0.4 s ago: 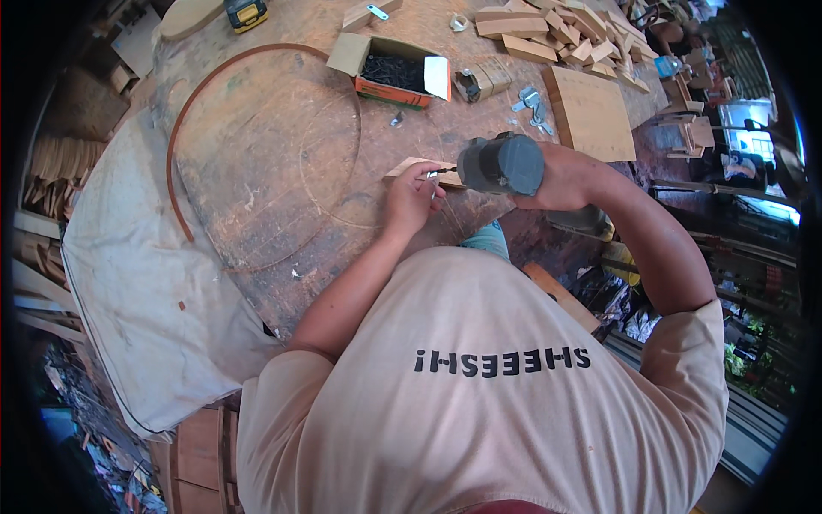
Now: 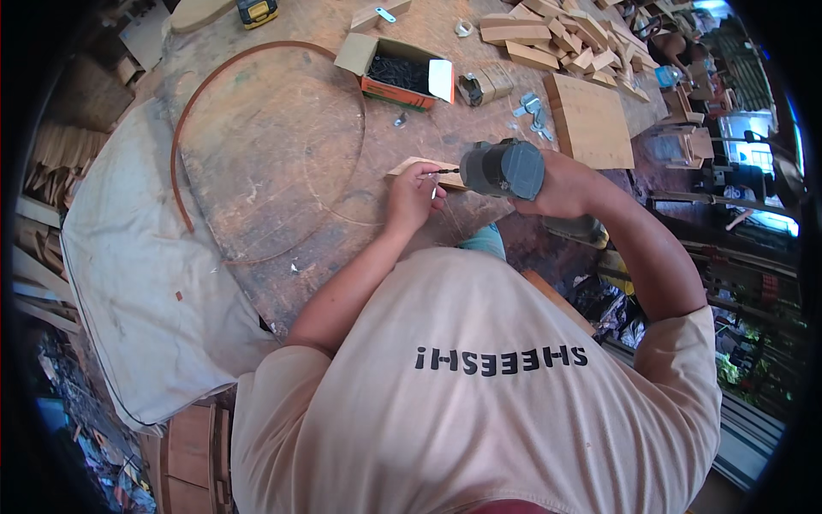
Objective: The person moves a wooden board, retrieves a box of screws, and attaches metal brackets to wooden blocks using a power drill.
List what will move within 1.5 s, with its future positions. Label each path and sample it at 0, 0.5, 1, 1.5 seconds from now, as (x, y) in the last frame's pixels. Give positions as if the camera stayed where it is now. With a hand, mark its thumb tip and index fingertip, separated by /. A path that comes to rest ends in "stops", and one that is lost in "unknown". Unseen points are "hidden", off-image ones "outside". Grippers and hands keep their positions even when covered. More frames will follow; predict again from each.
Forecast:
gray cordless power drill: (502, 168) (501, 180) (501, 191) (501, 179)
right hand: (518, 202)/(511, 176) (516, 211)/(514, 184) (516, 218)/(517, 197) (514, 212)/(512, 184)

